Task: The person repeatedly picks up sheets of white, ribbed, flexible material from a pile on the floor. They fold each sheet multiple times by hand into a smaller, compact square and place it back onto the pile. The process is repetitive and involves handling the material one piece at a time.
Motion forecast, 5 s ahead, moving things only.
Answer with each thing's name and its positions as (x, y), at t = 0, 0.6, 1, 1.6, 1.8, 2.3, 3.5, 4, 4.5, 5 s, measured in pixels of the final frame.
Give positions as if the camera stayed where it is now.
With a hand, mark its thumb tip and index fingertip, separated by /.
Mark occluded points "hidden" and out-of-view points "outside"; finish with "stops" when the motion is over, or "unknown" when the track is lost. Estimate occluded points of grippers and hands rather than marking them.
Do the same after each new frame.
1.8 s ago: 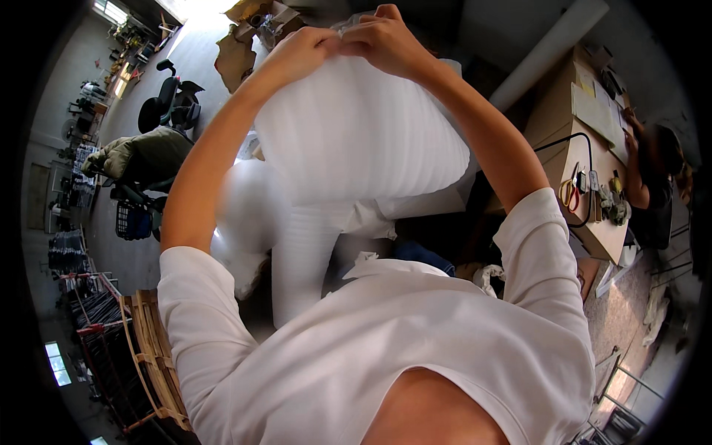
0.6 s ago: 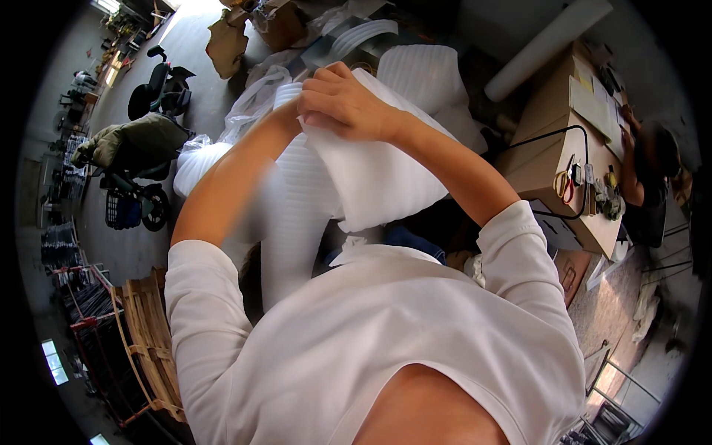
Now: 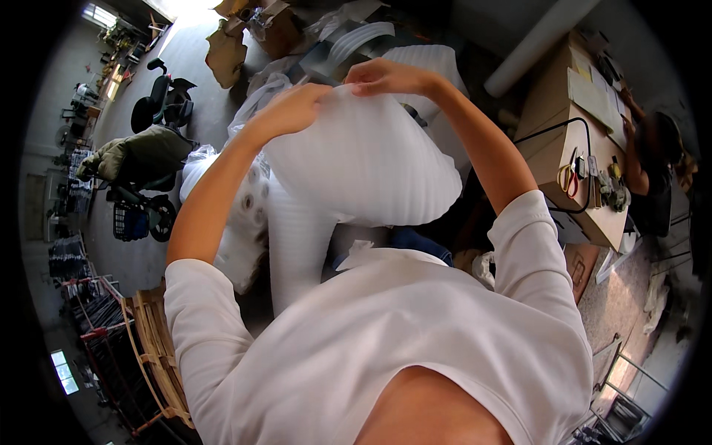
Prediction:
white ribbed foam sheet: (362, 158) (343, 159) (311, 168) (434, 165) (388, 185) (368, 168) (308, 154) (414, 146) (374, 194) (339, 155)
left hand: (318, 108)/(327, 100) (332, 88)/(332, 100) (227, 94)/(228, 103) (273, 89)/(269, 93) (348, 99)/(349, 102) (342, 110)/(352, 107) (233, 98)/(238, 103) (197, 127)/(196, 131) (342, 116)/(346, 105) (315, 104)/(323, 89)
right hand: (353, 91)/(352, 93) (335, 98)/(340, 96) (413, 138)/(415, 126) (362, 105)/(374, 91) (303, 130)/(312, 119) (323, 79)/(316, 55) (386, 136)/(394, 131) (457, 76)/(451, 75) (320, 147)/(314, 132) (335, 80)/(322, 78)

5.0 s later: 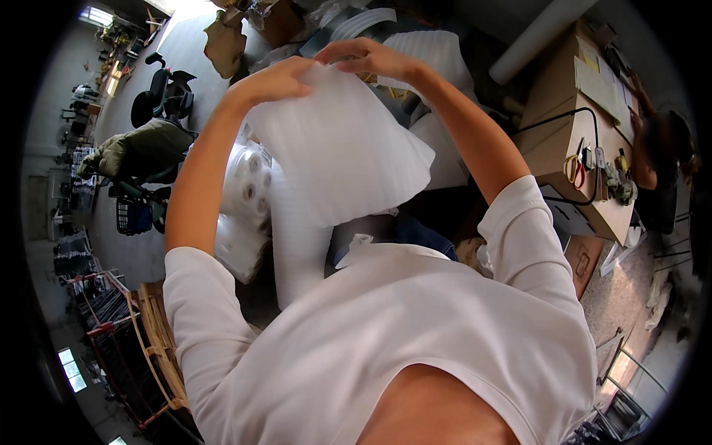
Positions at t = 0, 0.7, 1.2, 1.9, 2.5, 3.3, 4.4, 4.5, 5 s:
white ribbed foam sheet: (339, 145) (312, 165) (413, 121) (350, 175) (335, 147) (285, 177) (318, 217) (318, 209) (344, 222)
left hand: (313, 93)/(321, 77) (273, 68)/(277, 76) (148, 133)/(150, 133) (312, 107)/(318, 100) (306, 103)/(311, 90) (193, 113)/(196, 123) (337, 140)/(329, 143) (337, 151)/(335, 154) (336, 188)/(339, 188)
right hand: (333, 68)/(320, 66) (322, 92)/(326, 85) (483, 125)/(476, 117) (309, 124)/(287, 126) (321, 96)/(300, 85) (402, 139)/(406, 136) (278, 194)/(270, 203) (276, 178)/(256, 169) (393, 209)/(389, 204)

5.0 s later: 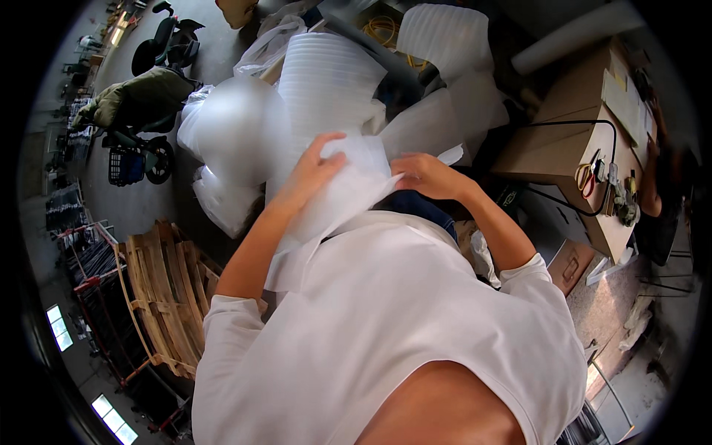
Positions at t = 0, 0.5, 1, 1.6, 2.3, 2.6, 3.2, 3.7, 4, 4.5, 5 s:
white ribbed foam sheet: (345, 189) (325, 149) (325, 144) (303, 162) (383, 114) (402, 146) (373, 119) (337, 142) (289, 138) (254, 160) (198, 165)
left hand: (342, 152)/(345, 152) (320, 97)/(314, 101) (316, 101)/(314, 95) (258, 63)/(255, 74) (296, 56)/(296, 46) (376, 80)/(385, 75) (344, 74)/(352, 57) (343, 53)/(350, 66) (212, 86)/(219, 92) (221, 136)/(222, 139) (174, 177)/(190, 162)
right hand: (400, 182)/(396, 176) (360, 86)/(354, 93) (334, 92)/(344, 86) (367, 112)/(373, 111) (365, 96)/(365, 83) (299, 178)/(293, 152) (376, 71)/(386, 64) (356, 63)/(355, 58) (428, 120)/(431, 112) (271, 97)/(284, 101) (186, 169)/(194, 148)

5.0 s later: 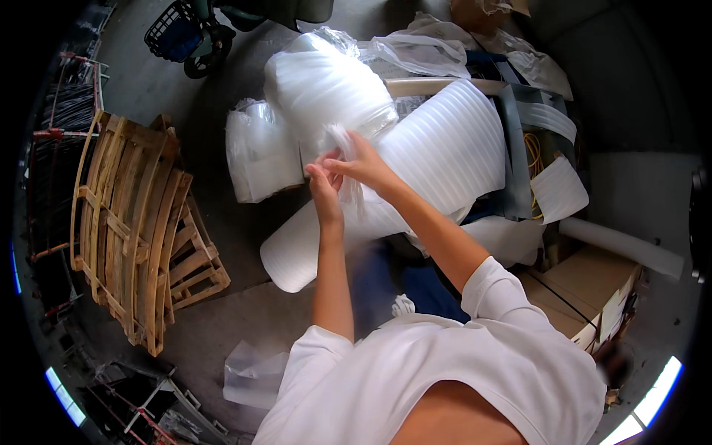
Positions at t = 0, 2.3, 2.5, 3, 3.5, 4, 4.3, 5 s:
white ribbed foam sheet: (495, 237) (495, 237) (499, 242) (570, 273) (558, 296) (545, 296) (566, 269) (554, 249)
left hand: (308, 164)/(330, 151) (437, 246)/(425, 241) (446, 234)/(434, 232) (505, 291)/(509, 284) (460, 292)/(469, 291) (594, 289)/(617, 292) (632, 295)/(631, 283) (597, 177)/(587, 166)
right hand: (327, 163)/(342, 133) (476, 299)/(472, 296) (479, 321)/(476, 318) (528, 295)/(520, 292) (569, 303)/(562, 293) (589, 298)/(586, 297) (628, 298)/(625, 294) (629, 349)/(635, 345)

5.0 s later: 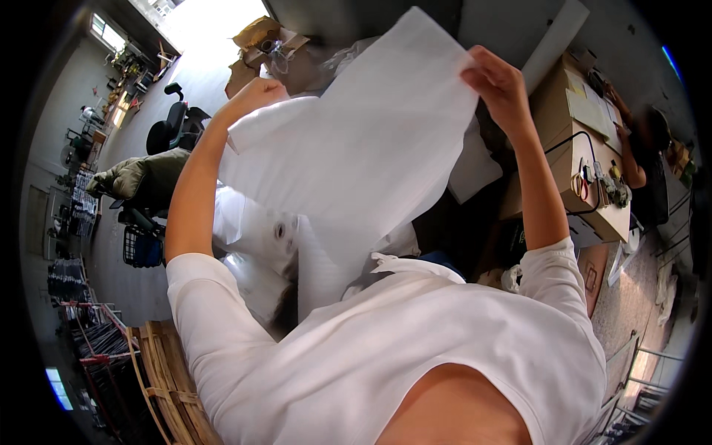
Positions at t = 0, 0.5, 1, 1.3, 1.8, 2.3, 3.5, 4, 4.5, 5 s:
white ribbed foam sheet: (367, 145) (419, 142) (434, 147) (382, 163) (379, 155) (363, 145) (363, 197) (363, 204) (353, 188) (360, 189)
left hand: (284, 99)/(283, 102) (182, 203)/(182, 204) (236, 116)/(234, 121) (324, 70)/(327, 74) (327, 58)/(332, 59) (311, 19)/(326, 25) (305, 104)/(309, 104) (330, 115)/(338, 114) (315, 117)/(314, 118) (326, 106)/(331, 117)
right hand: (466, 73)/(464, 63) (595, 47)/(590, 40) (408, 38)/(406, 36) (318, 78)/(318, 71) (332, 53)/(340, 53) (333, 16)/(332, 21) (306, 112)/(298, 108) (305, 138)/(292, 84) (353, 113)/(351, 114) (331, 114)/(341, 107)

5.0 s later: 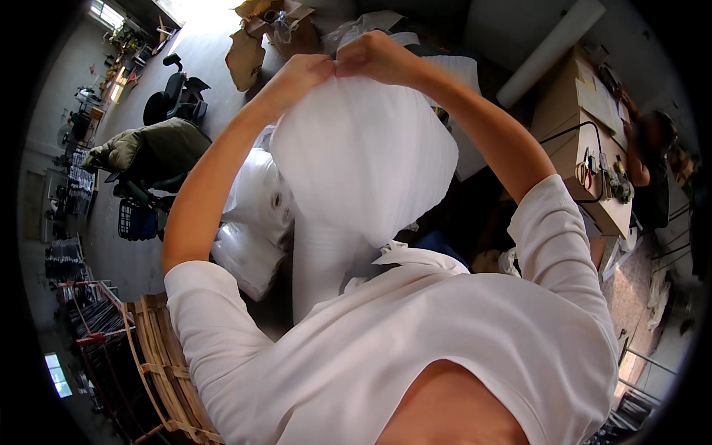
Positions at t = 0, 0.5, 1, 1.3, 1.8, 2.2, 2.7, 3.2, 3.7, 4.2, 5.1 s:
white ribbed foam sheet: (362, 156) (366, 150) (473, 159) (378, 157) (371, 164) (350, 154) (341, 154) (353, 157) (438, 119) (354, 164) (314, 157)
left hand: (331, 67)/(334, 80) (191, 165)/(191, 169) (179, 176)/(177, 179) (290, 89)/(290, 93) (331, 93)/(340, 80) (302, 93)/(318, 77) (311, 65)/(315, 83) (206, 183)/(206, 186) (227, 145)/(215, 148) (287, 86)/(300, 79) (286, 92)/(286, 99)
right hand: (335, 76)/(346, 69) (616, 85)/(577, 79) (583, 5)/(558, 13) (309, 58)/(319, 51) (288, 116)/(267, 67) (338, 88)/(325, 82) (315, 78)/(317, 74) (630, 68)/(595, 68) outside/(430, 6) (262, 103)/(247, 88) (295, 99)/(301, 97)

